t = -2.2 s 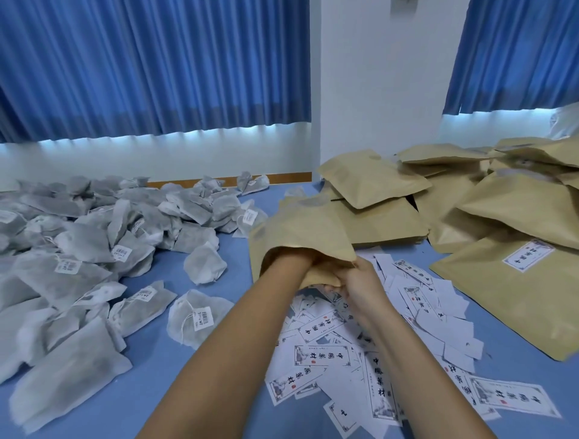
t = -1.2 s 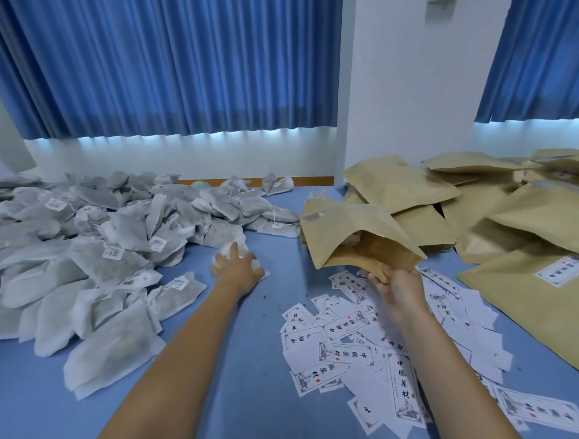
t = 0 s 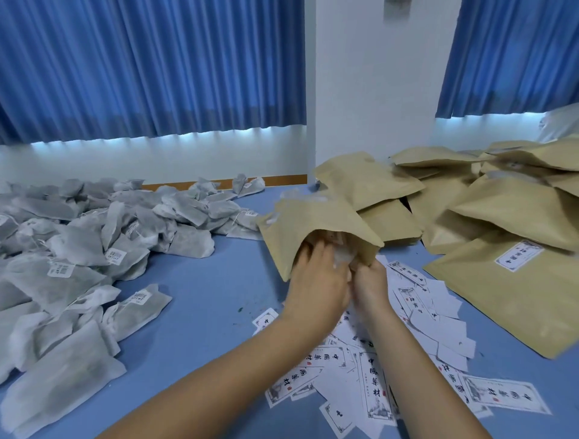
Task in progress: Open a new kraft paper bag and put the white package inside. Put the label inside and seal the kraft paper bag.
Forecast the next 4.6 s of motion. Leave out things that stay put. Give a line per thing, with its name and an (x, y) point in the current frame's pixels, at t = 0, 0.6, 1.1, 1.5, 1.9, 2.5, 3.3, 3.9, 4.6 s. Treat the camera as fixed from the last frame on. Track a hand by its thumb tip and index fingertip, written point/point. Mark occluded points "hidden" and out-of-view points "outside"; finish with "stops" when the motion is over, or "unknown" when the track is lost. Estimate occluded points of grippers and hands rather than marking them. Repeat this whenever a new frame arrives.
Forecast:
white sachet with tag: (340, 252) (333, 251) (333, 251) (334, 252) (334, 242) hidden hidden hidden hidden
printed white paper label: (321, 357) (321, 357) (318, 366) (316, 340) (343, 273) hidden hidden hidden hidden
left hand: (348, 285)/(346, 265) (325, 334)/(320, 329) (328, 350)/(320, 350) (331, 334)/(316, 329) (338, 265)/(340, 283) (317, 226)/(306, 210) (329, 251)/(343, 240) (316, 255)/(319, 265) (310, 260)/(309, 266)
right hand: (351, 268)/(350, 264) (344, 276)/(340, 262) (343, 275)/(338, 259) (345, 273)/(341, 261) (348, 268)/(338, 267) (336, 274)/(329, 257) (328, 265)/(323, 256) (344, 256)/(338, 256) (336, 268)/(339, 268)

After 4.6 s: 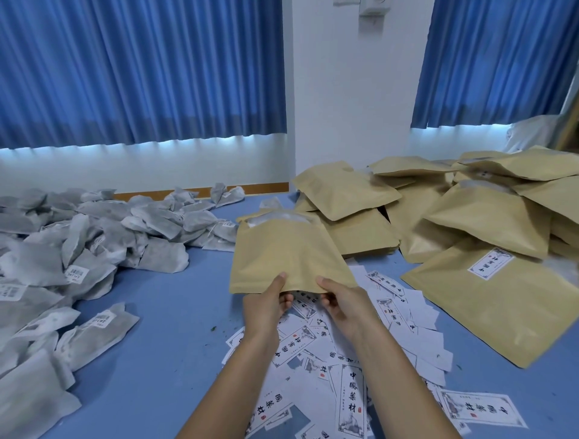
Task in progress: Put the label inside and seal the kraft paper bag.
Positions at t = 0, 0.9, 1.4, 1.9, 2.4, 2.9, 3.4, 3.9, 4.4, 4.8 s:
kraft paper bag: (288, 253) (314, 256) (318, 256) (316, 255) (314, 255) (314, 256) (310, 254) (301, 254) (287, 256) (276, 256)
left hand: (286, 274)/(286, 281) (285, 282)/(290, 296) (291, 278)/(293, 303) (289, 277)/(290, 302) (288, 276)/(292, 298) (285, 277)/(289, 298) (279, 274)/(283, 291) (268, 275)/(272, 284) (248, 274)/(251, 277) (212, 280)/(230, 291)
right hand: (313, 281)/(317, 282) (304, 289)/(310, 284) (299, 289)/(301, 287) (314, 282)/(320, 279) (322, 278)/(327, 276) (330, 277)/(341, 276) (345, 272)/(349, 275) (348, 277)/(347, 279) (317, 284)/(316, 291) (314, 289)/(313, 300)

